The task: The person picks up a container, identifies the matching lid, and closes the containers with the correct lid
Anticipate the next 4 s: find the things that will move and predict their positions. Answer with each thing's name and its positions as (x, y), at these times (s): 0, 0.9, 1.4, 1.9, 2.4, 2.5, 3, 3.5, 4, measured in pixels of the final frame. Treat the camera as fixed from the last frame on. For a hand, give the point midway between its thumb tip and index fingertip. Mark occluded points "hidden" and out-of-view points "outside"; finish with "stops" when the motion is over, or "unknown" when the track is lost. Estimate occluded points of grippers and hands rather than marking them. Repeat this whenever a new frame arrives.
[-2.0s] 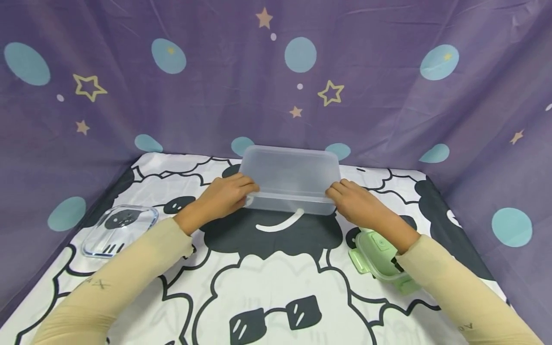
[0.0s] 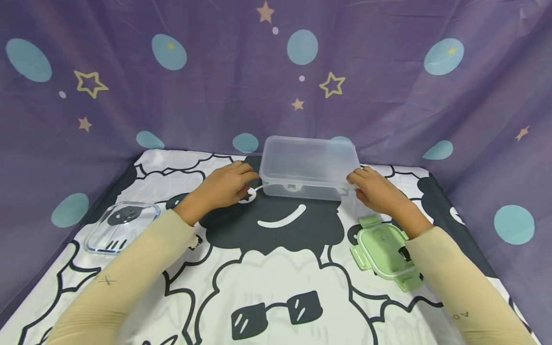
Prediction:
square clear glass container: (122, 228) (122, 228) (122, 228) (137, 229) (133, 229) (133, 229) (129, 230) (130, 231) (144, 229)
left hand: (246, 182) (184, 189) (147, 200) (123, 208) (113, 209) (111, 209) (110, 210) (112, 211) (124, 210)

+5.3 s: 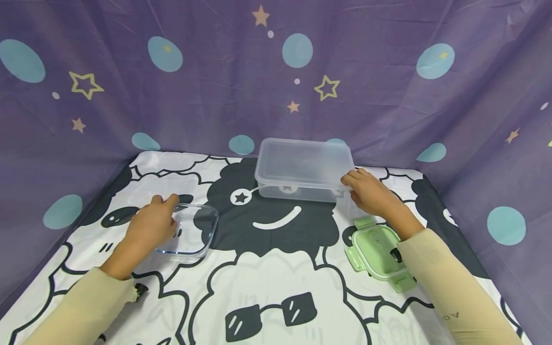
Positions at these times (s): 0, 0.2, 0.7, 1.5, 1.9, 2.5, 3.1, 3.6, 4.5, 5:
square clear glass container: (185, 232) (195, 231) (211, 230) (237, 231) (248, 231) (263, 234) (279, 232) (292, 231) (307, 226) (307, 225)
left hand: (168, 211) (176, 210) (191, 211) (217, 210) (230, 208) (246, 209) (261, 209) (273, 207) (284, 206) (282, 205)

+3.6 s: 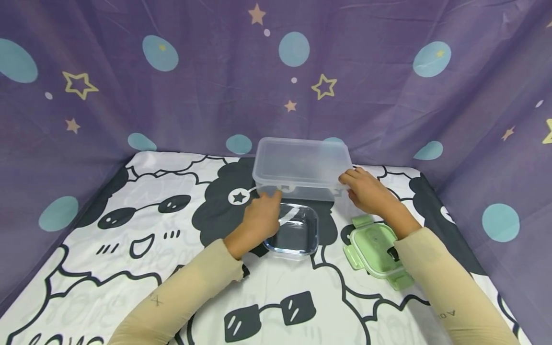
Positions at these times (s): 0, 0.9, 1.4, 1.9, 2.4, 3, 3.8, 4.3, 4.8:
square clear glass container: (291, 230) (306, 225) stops
left hand: (271, 206) (282, 205) stops
right hand: (339, 187) (339, 187) (339, 186) (339, 187) (339, 187) (345, 188) (362, 218) (372, 226) (374, 220)

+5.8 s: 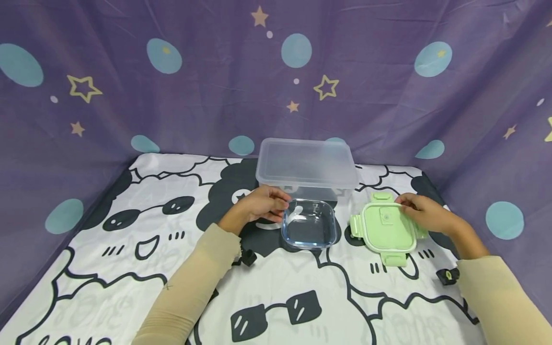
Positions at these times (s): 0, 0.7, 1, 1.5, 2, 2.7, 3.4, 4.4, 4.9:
green square lid with locking flaps: (388, 228) (398, 199) (393, 187) (370, 175) (346, 179) (319, 189) (313, 187) (311, 179) (311, 179)
left hand: (283, 203) (283, 203) (283, 203) (283, 204) (281, 200) (282, 173) (278, 174) (275, 171) (273, 175)
right hand: (392, 206) (410, 182) (407, 171) (385, 162) (359, 165) (332, 172) (330, 170) (338, 182) (340, 183)

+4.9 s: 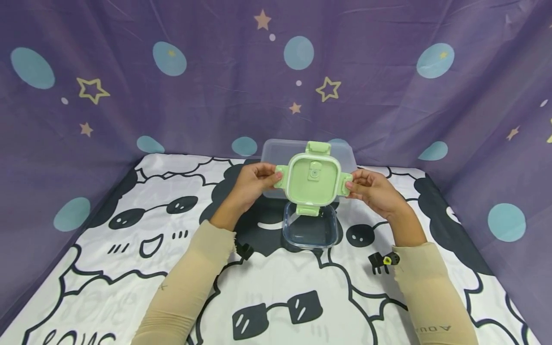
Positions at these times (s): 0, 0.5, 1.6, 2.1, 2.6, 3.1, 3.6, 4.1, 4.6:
green square lid with locking flaps: (312, 179) (314, 178) (320, 195) (318, 206) (311, 214) (310, 218) stops
left hand: (275, 175) (273, 177) (278, 195) (272, 205) (268, 209) (270, 217) stops
right hand: (341, 184) (343, 185) (349, 204) (348, 214) (343, 222) (340, 224) stops

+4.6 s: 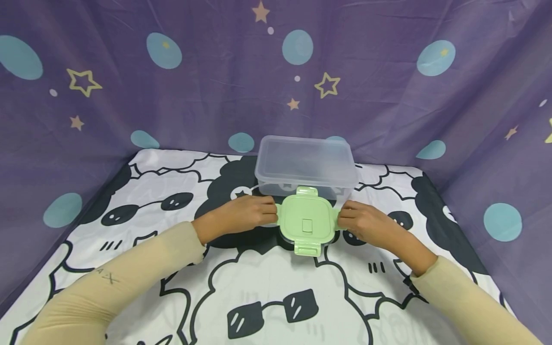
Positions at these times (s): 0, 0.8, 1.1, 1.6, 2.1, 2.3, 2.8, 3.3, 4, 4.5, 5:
right hand: (339, 225) (338, 229) (333, 227) (331, 228) (330, 229) (329, 229) (329, 229) (329, 228) (329, 225) (327, 223) (325, 221)

